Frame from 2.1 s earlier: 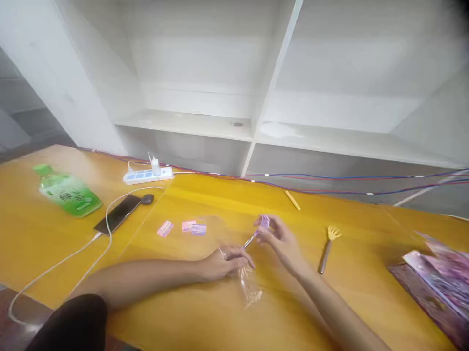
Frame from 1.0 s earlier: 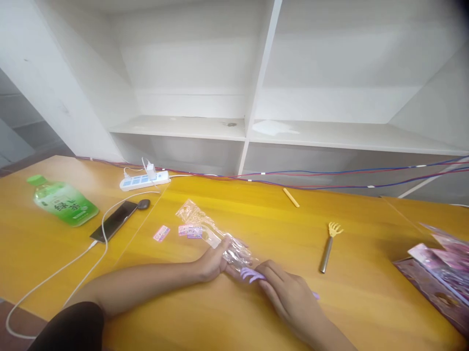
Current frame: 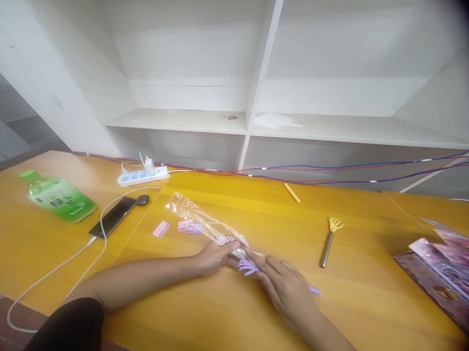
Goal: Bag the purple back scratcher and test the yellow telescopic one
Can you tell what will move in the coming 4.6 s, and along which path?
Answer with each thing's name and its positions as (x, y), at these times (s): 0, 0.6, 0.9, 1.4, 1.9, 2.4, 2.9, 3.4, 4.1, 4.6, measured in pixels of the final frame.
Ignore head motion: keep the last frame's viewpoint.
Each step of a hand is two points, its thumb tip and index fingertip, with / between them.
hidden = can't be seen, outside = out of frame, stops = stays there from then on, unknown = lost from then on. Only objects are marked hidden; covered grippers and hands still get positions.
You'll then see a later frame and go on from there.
purple back scratcher: (264, 273) (268, 267) (270, 265) (268, 264) (267, 264) (266, 264) (265, 263) (266, 262) (262, 260) (259, 254)
left hand: (239, 243)/(243, 247) (238, 239)/(246, 246) (238, 239)/(244, 244) (242, 244)/(247, 252) (243, 247)/(250, 256) (241, 246)/(244, 250) (243, 247)/(246, 251) (240, 241)/(244, 245) (249, 255)/(250, 258) (239, 242)/(238, 242)
right hand: (260, 271)/(249, 251) (265, 267)/(257, 261) (268, 263)/(263, 264) (264, 264)/(260, 265) (263, 263)/(265, 267) (264, 262)/(266, 266) (264, 263)/(266, 267) (265, 263)/(267, 267) (259, 260)/(273, 265) (273, 271)/(272, 270)

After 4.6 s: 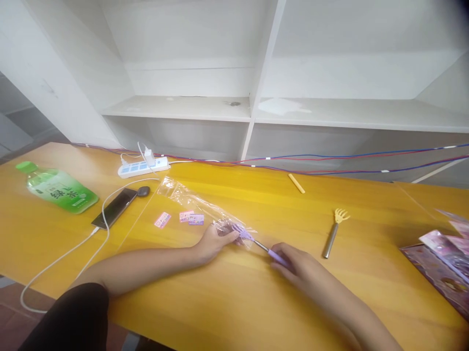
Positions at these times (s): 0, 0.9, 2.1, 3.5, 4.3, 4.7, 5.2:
purple back scratcher: (260, 245) (251, 243) (231, 226) (232, 224) (241, 229) (241, 229) (245, 240)
clear plastic bag: (207, 210) (210, 212) (217, 207) (233, 226) (240, 221) (239, 221) (244, 231)
left hand: (239, 233)/(239, 233) (245, 238)/(244, 244) (243, 242)/(241, 244) (239, 237)/(243, 243) (253, 275)/(253, 260) (254, 277)/(255, 263) (253, 293)/(258, 280)
right hand: (273, 261)/(272, 260) (266, 258)/(260, 261) (263, 267)/(258, 264) (258, 270)/(261, 276) (260, 271)/(250, 267) (253, 267)/(263, 270) (249, 278)/(254, 292)

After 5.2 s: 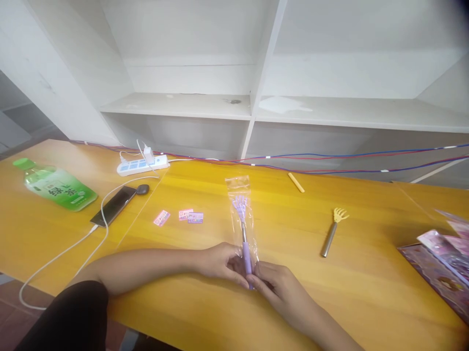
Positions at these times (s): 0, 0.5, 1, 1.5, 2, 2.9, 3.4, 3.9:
purple back scratcher: (245, 239) (243, 238) (245, 237) (245, 238) (244, 239) (247, 244) (246, 254) (239, 256)
clear plastic bag: (243, 229) (241, 229) (244, 229) (244, 230) (244, 231) (250, 237) (249, 246) (240, 252)
left hand: (252, 291)/(257, 278) (250, 287)/(253, 270) (250, 290)/(253, 272) (252, 288)/(254, 274) (247, 297)/(252, 277) (243, 300)/(258, 280) (245, 296)/(252, 282) (242, 240)/(247, 251)
right hand: (248, 276)/(253, 290) (251, 274)/(248, 285) (248, 276)/(251, 289) (247, 277)/(252, 291) (255, 266)/(258, 289) (206, 220)/(207, 212) (202, 223)/(206, 212) unknown

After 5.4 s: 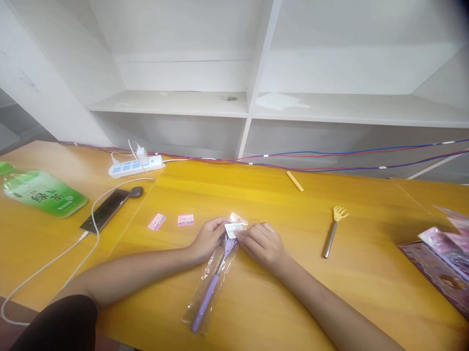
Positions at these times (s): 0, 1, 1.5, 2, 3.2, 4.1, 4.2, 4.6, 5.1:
purple back scratcher: (217, 275) (219, 286) (213, 284) (206, 281) (210, 281) (211, 292) (214, 293) (217, 285) (215, 291)
clear plastic bag: (215, 273) (218, 286) (213, 282) (206, 277) (211, 274) (210, 286) (213, 288) (216, 283) (215, 290)
purple label card: (235, 230) (232, 242) (233, 243) (230, 244) (235, 226) (226, 240) (229, 238) (234, 228) (235, 231)
left hand: (232, 223)/(234, 227) (234, 224)/(228, 229) (235, 223)/(231, 219) (233, 223)/(229, 226) (229, 216)/(223, 222) (228, 219)/(227, 224) (230, 221)/(228, 225) (241, 237)/(237, 227) (238, 230)/(231, 229)
right hand: (241, 236)/(240, 237) (241, 245)/(238, 247) (241, 247)/(236, 248) (240, 248)/(235, 250) (239, 229)/(237, 219) (236, 235)/(230, 234) (238, 232)/(234, 231) (244, 231)/(234, 226) (235, 233)/(239, 224)

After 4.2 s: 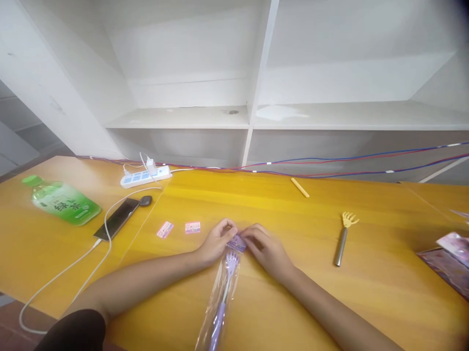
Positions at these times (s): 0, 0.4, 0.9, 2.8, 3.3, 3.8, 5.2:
purple back scratcher: (224, 297) (227, 290) (225, 296) outside hidden hidden hidden
clear plastic bag: (223, 292) (225, 289) (224, 295) outside hidden hidden hidden
purple label card: (237, 243) (241, 233) (242, 236) (431, 254) hidden hidden hidden
yellow back scratcher with metal shaft: (344, 237) (344, 237) (344, 237) (344, 237) (316, 209) (295, 188) (268, 239)
yellow handle grip: (300, 187) (300, 187) (300, 187) (300, 187) (300, 187) (293, 185) (253, 238)
left hand: (237, 227)/(235, 231) (249, 243)/(245, 234) (245, 236)/(238, 236) (240, 244)/(243, 235) (241, 249)/(246, 240) (241, 252)/(247, 243) (251, 248)/(254, 245)

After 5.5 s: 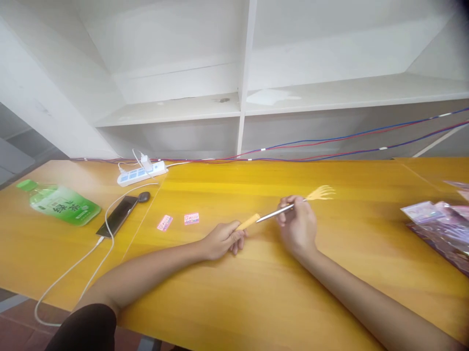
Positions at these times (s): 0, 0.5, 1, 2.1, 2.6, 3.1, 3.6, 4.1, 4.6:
yellow back scratcher with metal shaft: (295, 205) (306, 211) (302, 214) (298, 238) (301, 248) (303, 247) (302, 247) (295, 249) (292, 242)
yellow handle grip: (248, 223) (250, 231) (243, 235) (239, 241) (234, 242) (236, 240) stops
left hand: (244, 230)/(244, 238) (247, 237)/(244, 245) (248, 241)/(250, 243) (252, 252)/(246, 253) (248, 249)/(231, 253) (249, 247)/(234, 251) stops
right hand: (297, 197)/(288, 202) (284, 217)/(278, 220) (288, 221)/(280, 225) (282, 242)/(271, 242) (282, 251)/(268, 249) (281, 250)/(267, 248) (275, 250)/(260, 247) (273, 250)/(255, 249) (271, 246)/(253, 246)

